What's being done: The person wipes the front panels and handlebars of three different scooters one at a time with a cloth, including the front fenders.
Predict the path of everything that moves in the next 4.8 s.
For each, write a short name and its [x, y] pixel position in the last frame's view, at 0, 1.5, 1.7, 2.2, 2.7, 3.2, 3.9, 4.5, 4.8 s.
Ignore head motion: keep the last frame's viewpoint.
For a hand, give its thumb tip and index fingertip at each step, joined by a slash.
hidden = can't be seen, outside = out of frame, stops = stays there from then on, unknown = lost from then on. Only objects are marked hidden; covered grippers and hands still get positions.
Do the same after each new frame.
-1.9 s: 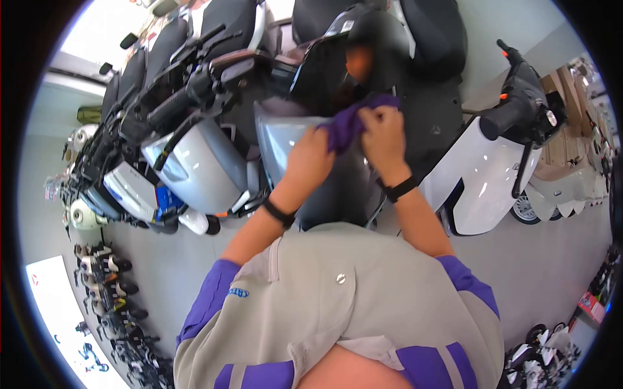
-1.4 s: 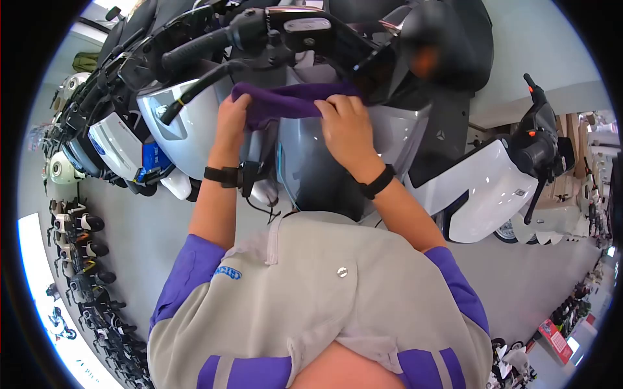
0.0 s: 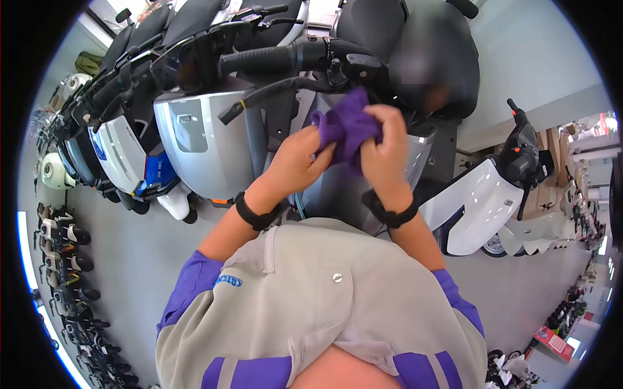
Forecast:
purple cleaning cloth: [348, 126] [313, 77] [288, 74] [339, 140] [308, 107] [319, 111] [353, 150] [385, 177] [380, 169]
left hand: [330, 141]/[337, 130] [321, 129]/[326, 105] [311, 130]/[316, 108] [310, 168]/[313, 160] [297, 125]/[297, 117] [306, 130]/[305, 125] [328, 180]/[331, 174] [367, 203]/[367, 198] [375, 193]/[371, 183]
right hand: [368, 131]/[367, 111] [334, 41]/[329, 28] [293, 31]/[270, 23] [359, 159]/[348, 143] [312, 120]/[304, 109] [325, 125]/[320, 111] [364, 170]/[358, 159] [391, 202]/[387, 189] [390, 184]/[382, 169]

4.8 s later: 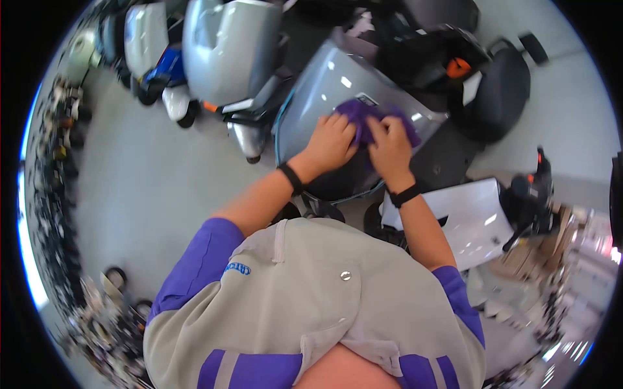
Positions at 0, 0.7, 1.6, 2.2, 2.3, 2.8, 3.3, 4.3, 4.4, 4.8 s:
purple cleaning cloth: [368, 119] [278, 117] [309, 101] [328, 180] [334, 173] [365, 189] [414, 149] [491, 214] [496, 212] [456, 221]
left hand: [353, 143]/[352, 129] [275, 129]/[269, 117] [289, 123]/[287, 111] [319, 198]/[315, 188] [326, 196]/[321, 186] [350, 210]/[351, 205] [404, 167]/[407, 161] [476, 217]/[479, 207] [485, 213]/[488, 203] [437, 225]/[448, 217]
right hand: [373, 141]/[370, 119] [286, 134]/[279, 127] [315, 116]/[310, 108] [339, 197]/[337, 195] [347, 195]/[345, 192] [375, 199]/[375, 188] [415, 158]/[423, 151] [481, 233]/[495, 225] [487, 228]/[501, 220] [452, 241]/[457, 236]

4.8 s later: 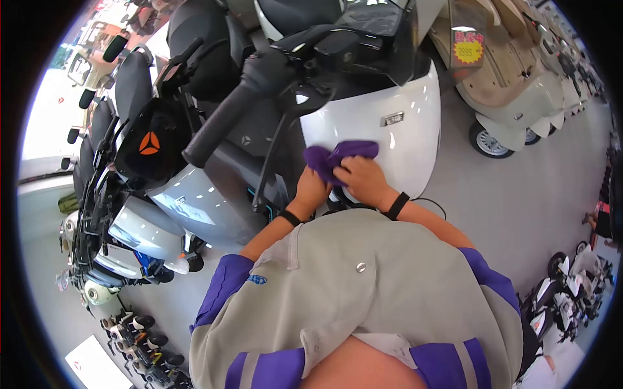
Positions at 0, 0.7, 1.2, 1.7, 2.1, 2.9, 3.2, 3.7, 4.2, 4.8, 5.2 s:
purple cleaning cloth: [334, 158] [413, 159] [427, 86] [415, 112] [407, 66] [367, 78] [281, 129] [362, 145] [317, 99] [305, 121] [354, 145]
left hand: [331, 178]/[329, 161] [410, 179]/[409, 173] [431, 107]/[424, 101] [413, 142]/[413, 128] [406, 119]/[409, 100] [371, 135]/[368, 118] [348, 154]/[338, 138] [336, 179]/[330, 171] [310, 101]/[306, 93] [310, 141]/[306, 132] [363, 168]/[358, 156]
right hand: [346, 181]/[340, 174] [426, 176]/[422, 166] [444, 95]/[444, 71] [434, 112]/[432, 92] [421, 59]/[420, 34] [389, 53]/[381, 17] [290, 134]/[250, 130] [391, 144]/[375, 135] [353, 113]/[339, 95] [332, 105]/[323, 99] [376, 157]/[368, 150]

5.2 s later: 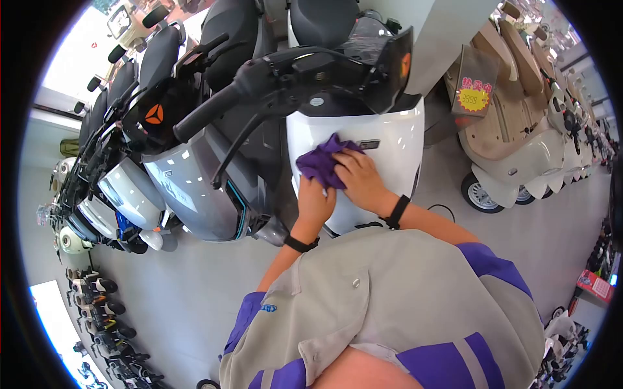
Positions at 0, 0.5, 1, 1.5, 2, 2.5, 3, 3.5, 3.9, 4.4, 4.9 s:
purple cleaning cloth: [325, 161] [423, 111] [414, 125] [394, 186] [363, 145] [305, 144] [298, 209] [284, 154] [335, 219] [381, 201] [425, 130]
left hand: [330, 184]/[327, 172] [419, 147]/[417, 144] [410, 155]/[407, 147] [389, 205]/[387, 187] [364, 166]/[357, 153] [317, 165]/[297, 152] [308, 213]/[299, 207] [298, 162]/[290, 153] [334, 228]/[329, 215] [370, 214]/[372, 202] [421, 148]/[420, 138]
right hand: [344, 177]/[336, 168] [440, 107]/[437, 90] [429, 123]/[428, 108] [413, 191]/[405, 186] [382, 171]/[369, 149] [333, 150]/[311, 139] [303, 223]/[299, 220] [287, 180]/[280, 173] [354, 229]/[347, 227] [388, 212]/[387, 203] [426, 140]/[430, 130]

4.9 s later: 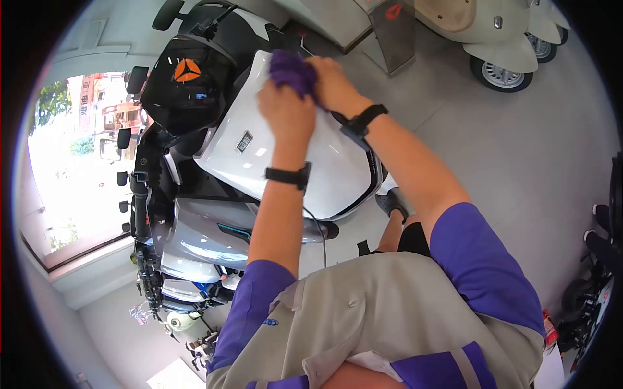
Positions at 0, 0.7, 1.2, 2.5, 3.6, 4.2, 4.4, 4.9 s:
purple cleaning cloth: [291, 73] [296, 132] [308, 216] [323, 104] hidden hidden hidden hidden
left hand: [301, 95]/[289, 87] [284, 166]/[279, 151] [291, 230]/[289, 228] [327, 122]/[315, 117] unknown
right hand: [309, 77]/[304, 65] [323, 126]/[311, 113] [325, 221]/[322, 220] [351, 95]/[333, 91] unknown

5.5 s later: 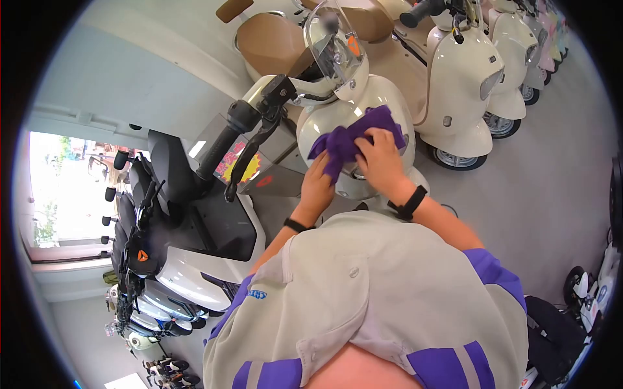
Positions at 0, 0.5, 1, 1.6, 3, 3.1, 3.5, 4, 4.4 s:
purple cleaning cloth: [352, 139] [354, 136] [342, 134] [366, 126] [348, 121] [359, 120] [369, 109] [375, 71] [333, 79]
left hand: [333, 178]/[335, 159] [317, 154]/[322, 147] [317, 134]/[309, 147] [351, 146]/[342, 136] [329, 132]/[321, 136] [340, 133]/[331, 136] [369, 131]/[359, 129] [378, 89]/[373, 74] [345, 113]/[325, 102]
right hand: [359, 152]/[359, 139] [401, 111]/[402, 106] [361, 124]/[364, 109] [376, 133]/[370, 123] [374, 129]/[366, 117] [381, 112]/[375, 99] [389, 107]/[378, 94] [384, 63]/[379, 56] [346, 67]/[335, 50]

